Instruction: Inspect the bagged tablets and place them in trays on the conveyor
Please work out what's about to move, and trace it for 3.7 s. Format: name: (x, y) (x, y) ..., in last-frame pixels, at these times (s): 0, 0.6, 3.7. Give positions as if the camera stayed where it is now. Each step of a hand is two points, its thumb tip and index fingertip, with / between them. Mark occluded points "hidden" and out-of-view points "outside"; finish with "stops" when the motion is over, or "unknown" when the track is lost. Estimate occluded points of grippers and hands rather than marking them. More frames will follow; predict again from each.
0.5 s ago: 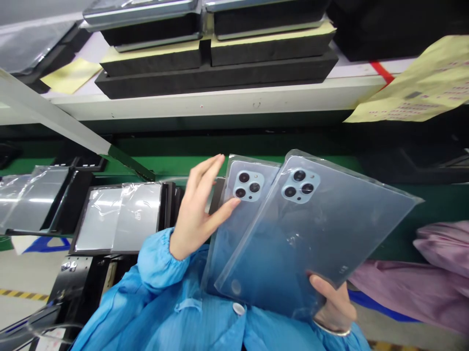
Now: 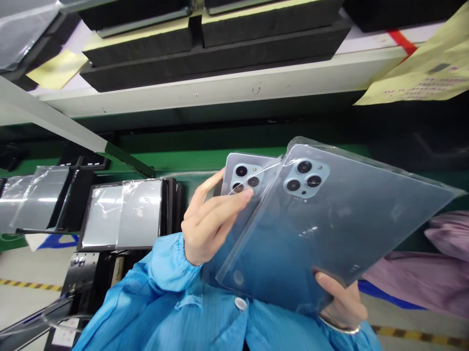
pair of blue tablets in clear bags: (315, 226) (322, 219) (320, 218)
left hand: (237, 205)/(256, 196) (256, 198)/(237, 171) (247, 215)/(263, 227)

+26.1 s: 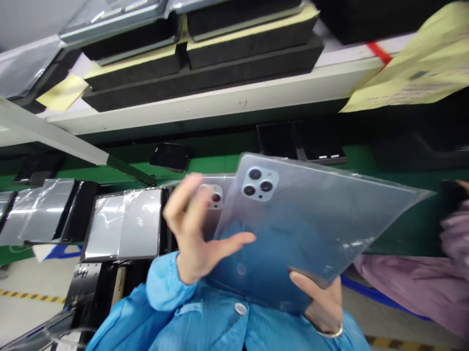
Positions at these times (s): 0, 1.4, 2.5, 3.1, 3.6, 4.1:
pair of blue tablets in clear bags: (293, 230) (264, 259) (305, 257) (296, 272) (276, 251) (257, 236)
left hand: (247, 233)/(208, 191) (219, 228)/(219, 225) (221, 257)/(226, 214) (222, 225)/(222, 219) (215, 222)/(213, 210) (206, 218)/(202, 206)
right hand: (286, 266)/(289, 260) (292, 257)/(286, 243) (291, 244)/(293, 245) (268, 239)/(275, 231) (302, 252)/(297, 238) (359, 275)/(404, 235)

